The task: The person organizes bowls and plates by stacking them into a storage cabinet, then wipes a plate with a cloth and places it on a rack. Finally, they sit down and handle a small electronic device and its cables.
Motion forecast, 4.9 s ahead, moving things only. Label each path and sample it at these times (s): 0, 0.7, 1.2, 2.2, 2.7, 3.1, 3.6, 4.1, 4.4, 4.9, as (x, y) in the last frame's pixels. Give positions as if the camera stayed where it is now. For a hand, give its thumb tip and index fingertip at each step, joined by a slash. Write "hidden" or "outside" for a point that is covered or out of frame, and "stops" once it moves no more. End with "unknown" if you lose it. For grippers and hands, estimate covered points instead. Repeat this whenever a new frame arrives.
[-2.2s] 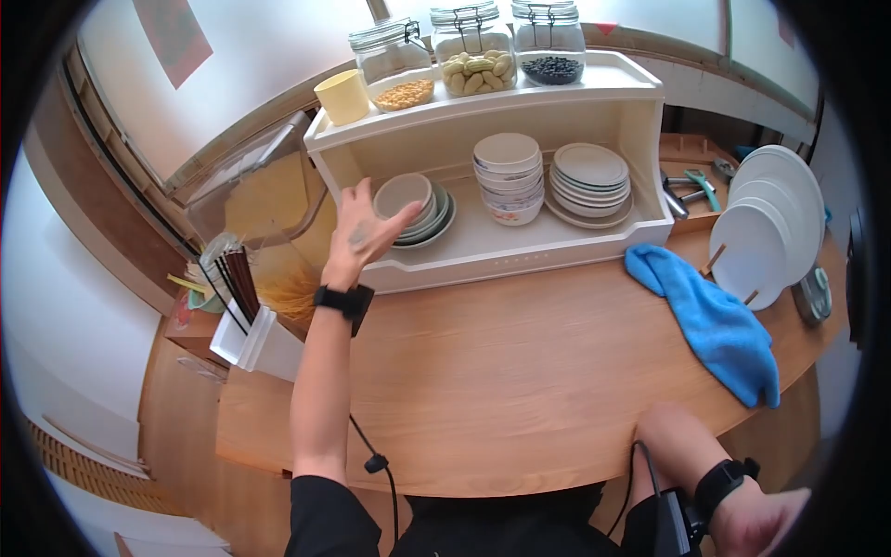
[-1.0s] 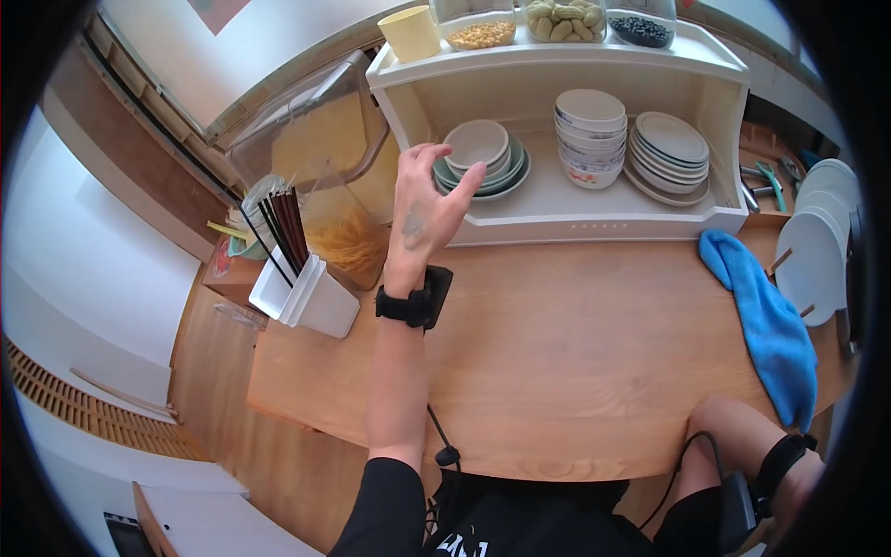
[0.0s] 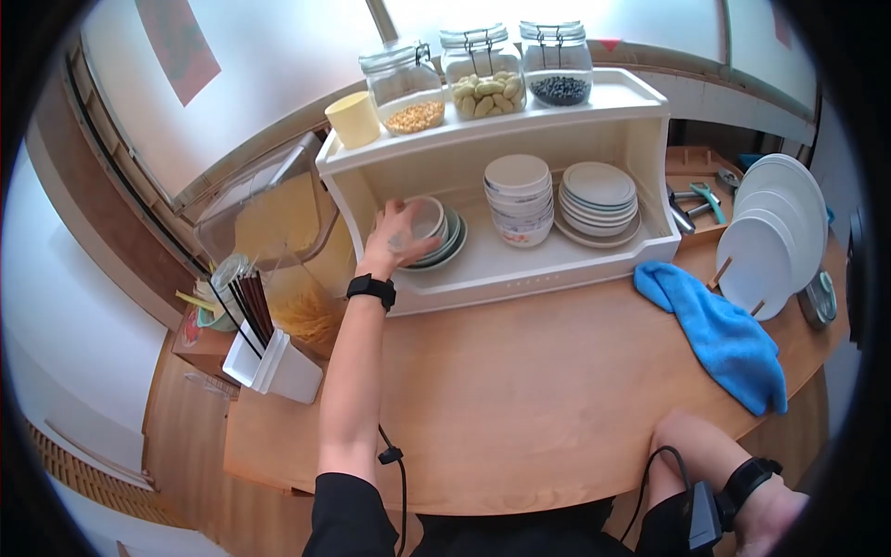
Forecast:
blue cloth: (717, 334) (717, 334) (717, 334) (717, 334) (717, 334) (707, 338) (752, 350) (736, 369) stops
white plate: (753, 267) (753, 267) (753, 267) (753, 267) (753, 267) (753, 267) (753, 267) (754, 265) (756, 264) (625, 343)
left hand: (435, 237)/(416, 200) (437, 242)/(414, 217) (433, 235)/(409, 219) (430, 249)/(416, 215) (431, 511)/(435, 489) (469, 538)/(469, 516) (491, 528)/(496, 506) (514, 515)/(510, 487) (508, 499)/(503, 472) (476, 424)/(464, 415)

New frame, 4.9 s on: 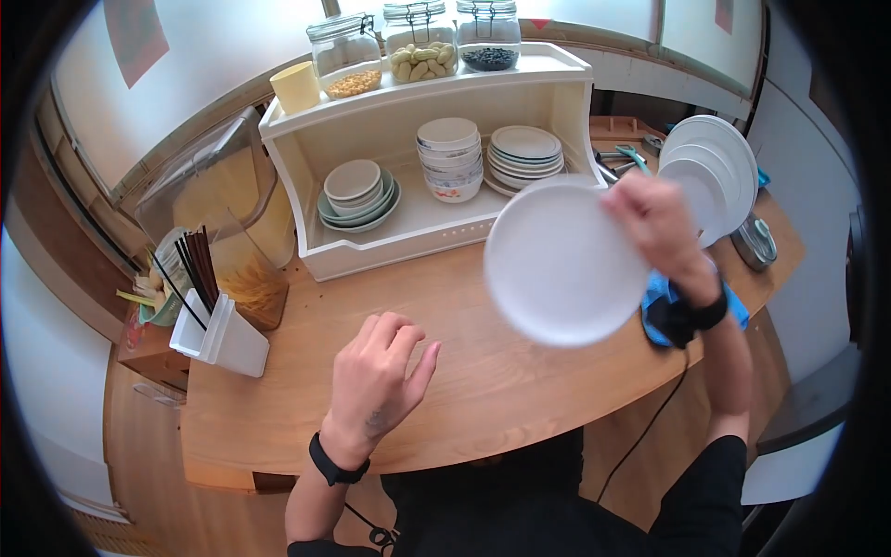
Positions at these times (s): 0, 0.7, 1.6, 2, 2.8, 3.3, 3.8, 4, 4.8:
blue cloth: (660, 299) (660, 299) (660, 299) (683, 269) (631, 313) (623, 337) (623, 246) (611, 237) (567, 269)
white plate: (567, 262) (489, 354) (489, 354) (486, 353) (486, 346) (486, 346) (486, 346) (483, 348) (476, 351)
left hand: (435, 352)/(422, 343) (458, 421)/(465, 406) (456, 417)/(462, 406) (455, 418)/(459, 400) (554, 421)/(530, 395) (514, 442)/(530, 420) (441, 364)/(431, 343) (449, 377)/(437, 345) (465, 414)/(453, 364)
right hand: (609, 196)/(623, 203) (508, 298)/(509, 301) (625, 320)/(626, 302) (684, 288)/(679, 275) (603, 340)/(566, 286) (597, 415)/(600, 402) (629, 202)/(638, 202) (546, 247)/(550, 242) (505, 322)/(493, 309)

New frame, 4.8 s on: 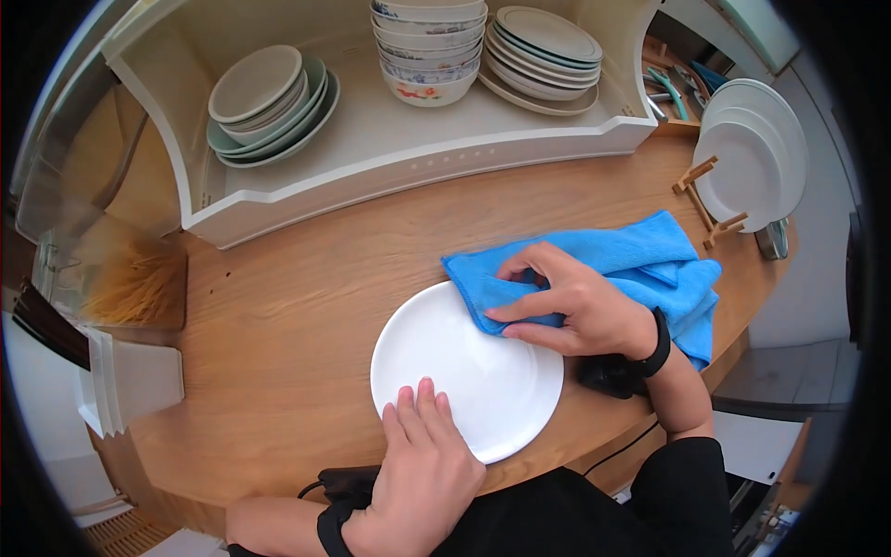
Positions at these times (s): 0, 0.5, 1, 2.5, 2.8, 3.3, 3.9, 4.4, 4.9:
blue cloth: (626, 272) (614, 272) (562, 276) (649, 329) (649, 325) (642, 292) (642, 294) (653, 363) (663, 345)
white plate: (466, 369) (463, 367) (462, 372) (471, 371) (472, 372) (478, 383) (471, 376) (482, 377) (470, 375)
left hand: (452, 459)/(434, 396) (437, 445)/(435, 409) (449, 449)/(437, 415) (435, 448)/(438, 414) (443, 449)/(445, 414) (473, 509)/(492, 460) (411, 456)/(415, 413) (422, 458)/(428, 415) (460, 493)/(457, 451)
right hand: (515, 337)/(498, 315) (517, 318)/(510, 289) (457, 317)/(449, 305) (565, 430)/(543, 406) (576, 415)/(545, 407) (514, 317)/(475, 308) (534, 341)/(482, 312) (571, 458)/(537, 410) (569, 400)/(531, 376)

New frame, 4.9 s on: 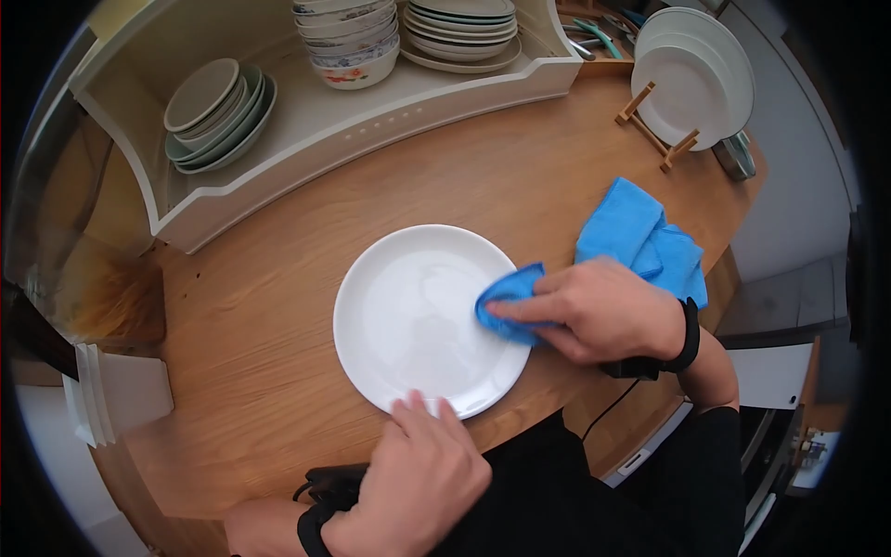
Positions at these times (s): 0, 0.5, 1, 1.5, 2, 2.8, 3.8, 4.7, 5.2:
blue cloth: (626, 248) (627, 232) (584, 254) (600, 225) (615, 236) (597, 214) (646, 282) (603, 275) (609, 219)
white plate: (433, 320) (443, 313) (441, 307) (439, 307) (445, 306) (441, 303) (448, 304) (464, 313) (461, 318)
left hand: (451, 453)/(436, 405) (411, 405)/(399, 358) (410, 393)/(407, 350) (405, 389)/(404, 349) (410, 393)/(409, 348) (417, 392)/(409, 349) (452, 413)/(422, 362) (428, 423)/(417, 374) (454, 417)/(410, 377)
right hand: (544, 330)/(497, 311) (520, 276)/(479, 249) (451, 319)/(411, 291) (474, 248)/(430, 218) (490, 273)/(446, 226) (449, 255)/(400, 236) (555, 376)/(502, 351) (471, 360)/(413, 320) (486, 258)/(416, 254)

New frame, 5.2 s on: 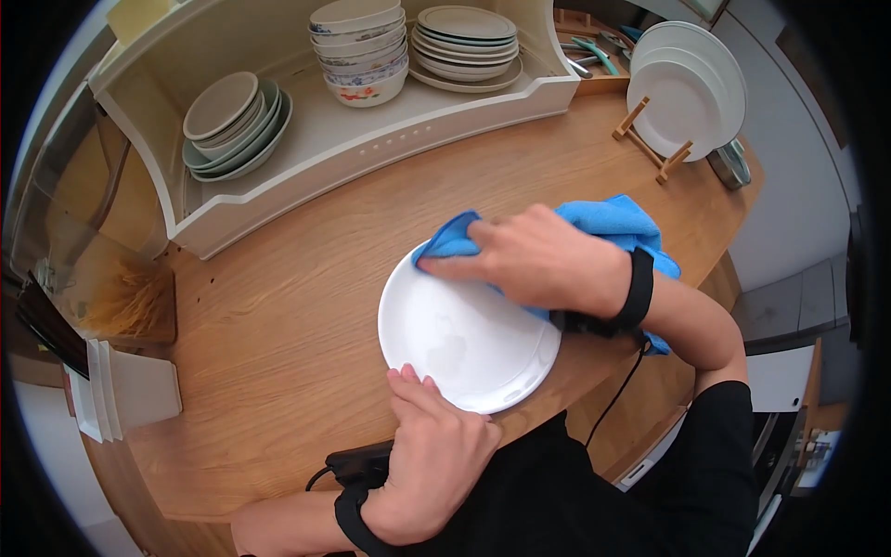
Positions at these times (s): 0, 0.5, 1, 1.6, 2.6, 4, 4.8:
blue cloth: (606, 227) (651, 247) (629, 297) (548, 278) (586, 229) (505, 253) (555, 241)
white plate: (469, 322) (468, 322) (464, 321) (414, 324) (427, 322) (406, 326) (419, 318)
left hand: (463, 417)/(421, 378) (452, 417)/(425, 386) (447, 421)/(433, 388) (462, 440)/(453, 409) (434, 418)/(420, 390) (439, 413)/(424, 388) (441, 407)/(423, 385)
right hand: (492, 265)/(428, 261) (572, 299)/(521, 277) (543, 408)/(496, 373) (436, 386)/(391, 364) (490, 258)/(433, 255) (406, 339)/(364, 356) (458, 302)/(411, 259)

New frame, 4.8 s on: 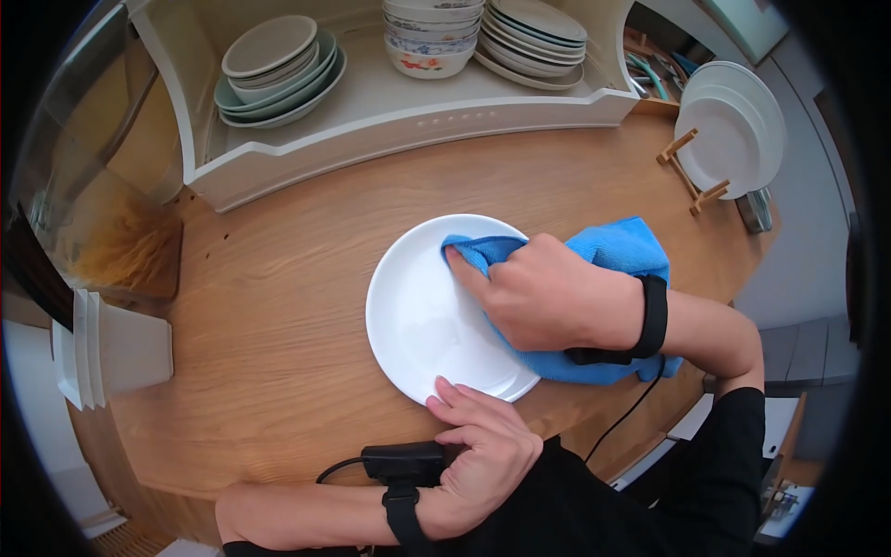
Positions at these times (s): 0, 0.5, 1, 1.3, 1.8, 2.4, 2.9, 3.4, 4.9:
blue cloth: (610, 255) (621, 273) (621, 246) (635, 247) (658, 279) (623, 318) (659, 322) (678, 303) (566, 386)
white plate: (458, 311) (458, 310) (459, 312) (462, 311) (463, 310) (464, 309) (466, 308) (486, 328) (474, 351)
left hand: (467, 407)/(453, 382) (474, 410)/(463, 379) (466, 405)/(461, 381) (468, 405)/(458, 381) (471, 405)/(458, 379) (471, 399)/(464, 375) (479, 403)/(464, 376) (495, 469)/(507, 423) (471, 462)/(478, 444)
right hand: (501, 299)/(459, 247) (523, 362)/(458, 366) (500, 271)/(435, 264) (524, 254)/(464, 230) (578, 338)/(525, 326) (575, 270)/(522, 261) (553, 402)/(523, 364) (567, 317)/(537, 295) (571, 395)/(537, 354)

